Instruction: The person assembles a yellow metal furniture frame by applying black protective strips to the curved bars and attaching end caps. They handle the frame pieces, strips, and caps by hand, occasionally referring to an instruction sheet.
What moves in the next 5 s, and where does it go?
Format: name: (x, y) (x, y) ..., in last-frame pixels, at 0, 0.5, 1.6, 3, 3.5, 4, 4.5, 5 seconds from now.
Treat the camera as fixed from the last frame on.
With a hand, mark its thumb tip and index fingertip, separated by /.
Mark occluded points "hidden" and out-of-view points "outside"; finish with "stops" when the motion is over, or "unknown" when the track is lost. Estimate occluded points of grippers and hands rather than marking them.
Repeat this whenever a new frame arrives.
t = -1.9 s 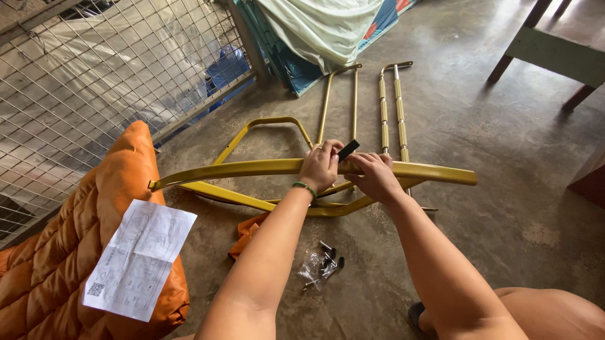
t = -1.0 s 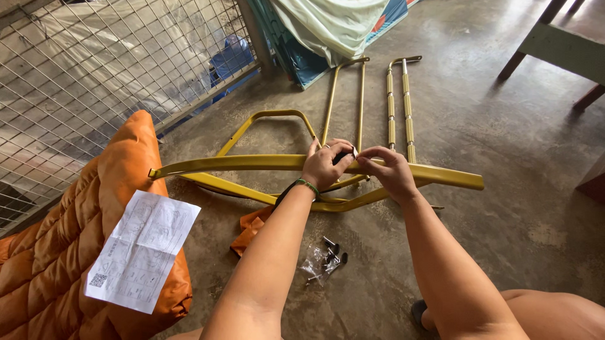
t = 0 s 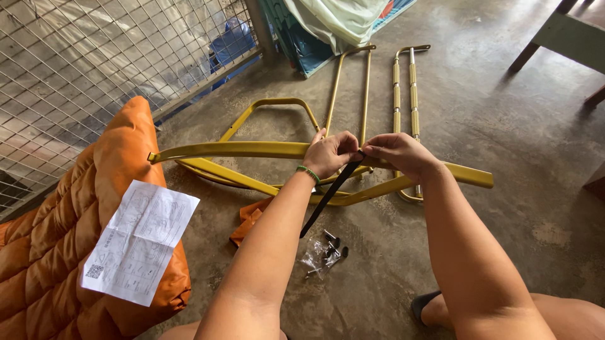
yellow curved metal side frame: (288, 150) (289, 149) (286, 150) (292, 149) (301, 146) (310, 143) (310, 137) (311, 136)
black adhesive strip: (330, 193) (331, 192) (327, 188) (354, 179) (354, 170) (379, 150) (381, 138) (387, 134)
left hand: (355, 153)/(355, 150) (359, 154)/(354, 151) (356, 157)/(349, 144) (358, 145)/(361, 138) (366, 147)/(381, 136) (386, 164)/(390, 142) (375, 147)/(375, 139) (384, 144)/(382, 131)
right hand: (367, 149)/(362, 152) (369, 149)/(363, 152) (361, 158)/(361, 153) (361, 153)/(367, 127) (389, 143)/(387, 138) (401, 141)/(400, 141) (439, 146)/(439, 146) (444, 150)/(445, 151)

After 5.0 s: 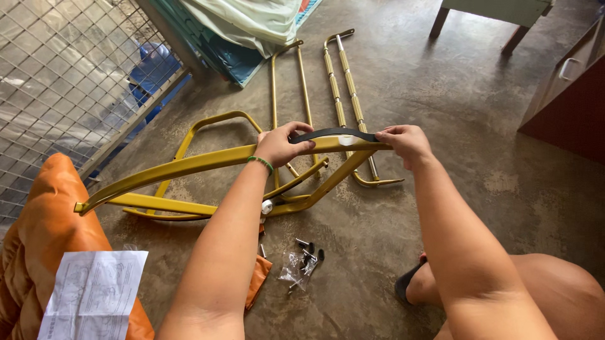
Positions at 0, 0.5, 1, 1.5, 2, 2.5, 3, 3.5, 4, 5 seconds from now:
yellow curved metal side frame: (241, 154) (250, 154) (248, 154) (241, 161) (238, 163) (239, 169) stops
black adhesive strip: (319, 133) (341, 128) (336, 140) (343, 148) (329, 149) (320, 159) (321, 157) (321, 161) stops
left hand: (315, 145)/(311, 132) (356, 153)/(340, 133) (351, 144)/(347, 136) (352, 159)/(344, 148) (334, 158)/(328, 150) (314, 165)/(315, 155) (319, 162)/(320, 154) stops
right hand: (377, 135)/(379, 136) (374, 136)/(377, 137) (369, 139)/(369, 138) (365, 151)/(366, 151) (356, 151)/(356, 152) (353, 158)/(354, 161) (353, 158)/(355, 161) (353, 161)/(355, 164) (352, 161)/(355, 164) (357, 161)/(364, 155)

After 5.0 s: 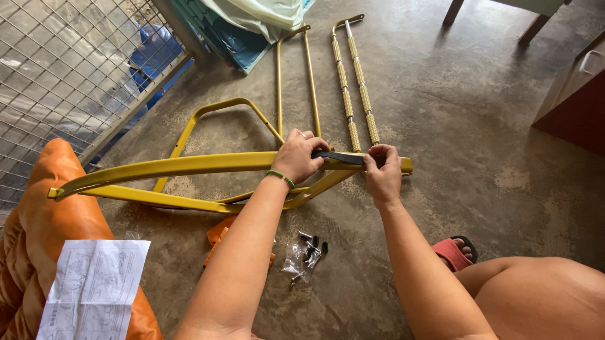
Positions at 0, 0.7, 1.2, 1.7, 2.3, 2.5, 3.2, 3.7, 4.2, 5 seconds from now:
yellow curved metal side frame: (240, 161) (239, 162) (258, 169) (337, 167) (333, 152) (314, 157) (324, 158) (330, 147) (335, 148) (336, 147)
black adhesive strip: (329, 155) (328, 154) (319, 186) (385, 162) (355, 122) (326, 128) (333, 136) (338, 129) (336, 132) (341, 146)
white instruction sheet: (96, 297) (96, 297) (96, 297) (99, 307) (123, 309) (177, 290) (198, 269) stops
left hand: (325, 160)/(328, 149) (325, 159)/(327, 150) (279, 187)/(260, 164) (358, 167)/(330, 164) (342, 170)/(331, 173) (326, 178)/(320, 180) (295, 102)/(299, 90) (306, 68)/(327, 65) (308, 50)/(332, 59) (314, 58)/(331, 56)
right hand: (366, 155)/(373, 148) (386, 172)/(381, 180) (393, 156)/(355, 147) (461, 99)/(412, 102) (377, 41)/(364, 39) (320, 47)/(314, 45) (315, 63)/(317, 64) (324, 82)/(326, 85) (332, 97)/(333, 100) (350, 143)/(352, 144)

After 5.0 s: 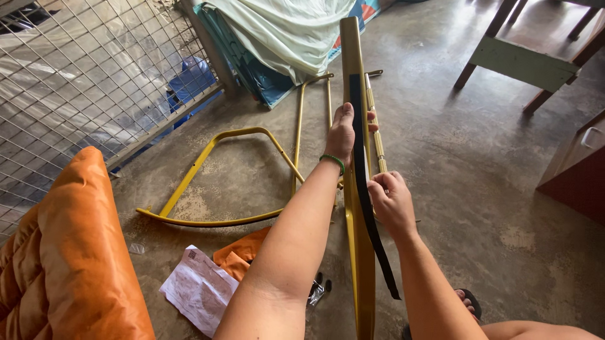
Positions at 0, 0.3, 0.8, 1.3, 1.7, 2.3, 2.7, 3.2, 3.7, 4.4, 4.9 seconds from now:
yellow curved metal side frame: (355, 184) (357, 184) (356, 185) (355, 184) (357, 177) (355, 189) (355, 182) (349, 155) (354, 159) (354, 161) (358, 163)
black adhesive strip: (361, 184) (364, 187) (363, 202) (363, 205) (354, 207) (352, 202) (350, 192) (343, 162) (348, 155) (350, 158) (355, 159)
left hand: (346, 105)/(360, 105) (337, 103)/(365, 112) (338, 103)/(363, 114) (334, 97)/(368, 115) (355, 87)/(364, 113) (355, 137)/(362, 145) (352, 126)/(356, 138) (343, 111)/(347, 117) (345, 111)/(360, 125) (333, 130)/(361, 152) (340, 131)/(365, 143)
right hand: (371, 182)/(372, 184) (368, 179)/(366, 188) (364, 179)/(364, 191) (362, 179)/(362, 191) (356, 181)/(360, 191) (359, 185)/(359, 196) (357, 192)/(355, 193) (344, 153)/(345, 157) (358, 165)/(351, 168) (359, 195)/(353, 198) (364, 220)/(360, 222)

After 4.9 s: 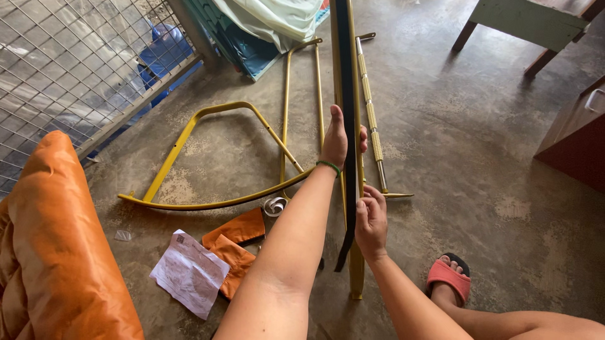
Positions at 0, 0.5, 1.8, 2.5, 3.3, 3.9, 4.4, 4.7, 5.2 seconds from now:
left hand: (331, 105)/(361, 118) (327, 106)/(357, 125) (351, 142)/(358, 153) (349, 138)/(352, 150) (347, 150)/(355, 159) (340, 151)/(353, 157) (323, 170)/(352, 174) (322, 170)/(352, 174) (327, 171)/(352, 171)
right hand: (360, 203)/(356, 205) (355, 166)/(352, 172) (365, 195)/(357, 194) (356, 226)/(353, 229) (348, 249)/(350, 250) (348, 220)/(358, 216) (351, 223)/(360, 218) (353, 226)/(359, 224) (350, 257)/(354, 254)

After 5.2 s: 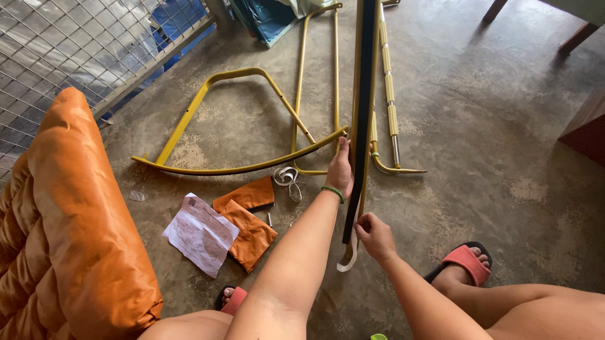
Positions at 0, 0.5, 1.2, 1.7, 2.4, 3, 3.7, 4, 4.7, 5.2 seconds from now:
yellow curved metal side frame: (362, 118) (363, 122) (365, 123) (360, 107) (359, 91) (361, 91) (362, 97) stops
black adhesive strip: (363, 113) (364, 117) (367, 119) (362, 103) (360, 87) (362, 85) (364, 96) stops
left hand: (340, 137)/(365, 139) (366, 151)/(365, 142) (358, 153)/(362, 141) (345, 154)/(344, 143) (360, 159)/(347, 158) (363, 145)/(357, 149) (354, 192)/(348, 195) (351, 208)/(342, 208) (364, 140)/(355, 131) (357, 148)/(356, 153)
right hand: (356, 224)/(361, 223) (372, 196)/(372, 192) (359, 197)/(366, 193) (358, 138)/(356, 133) (370, 103)/(355, 106) (369, 103)/(358, 105) (361, 107)/(360, 105) stops

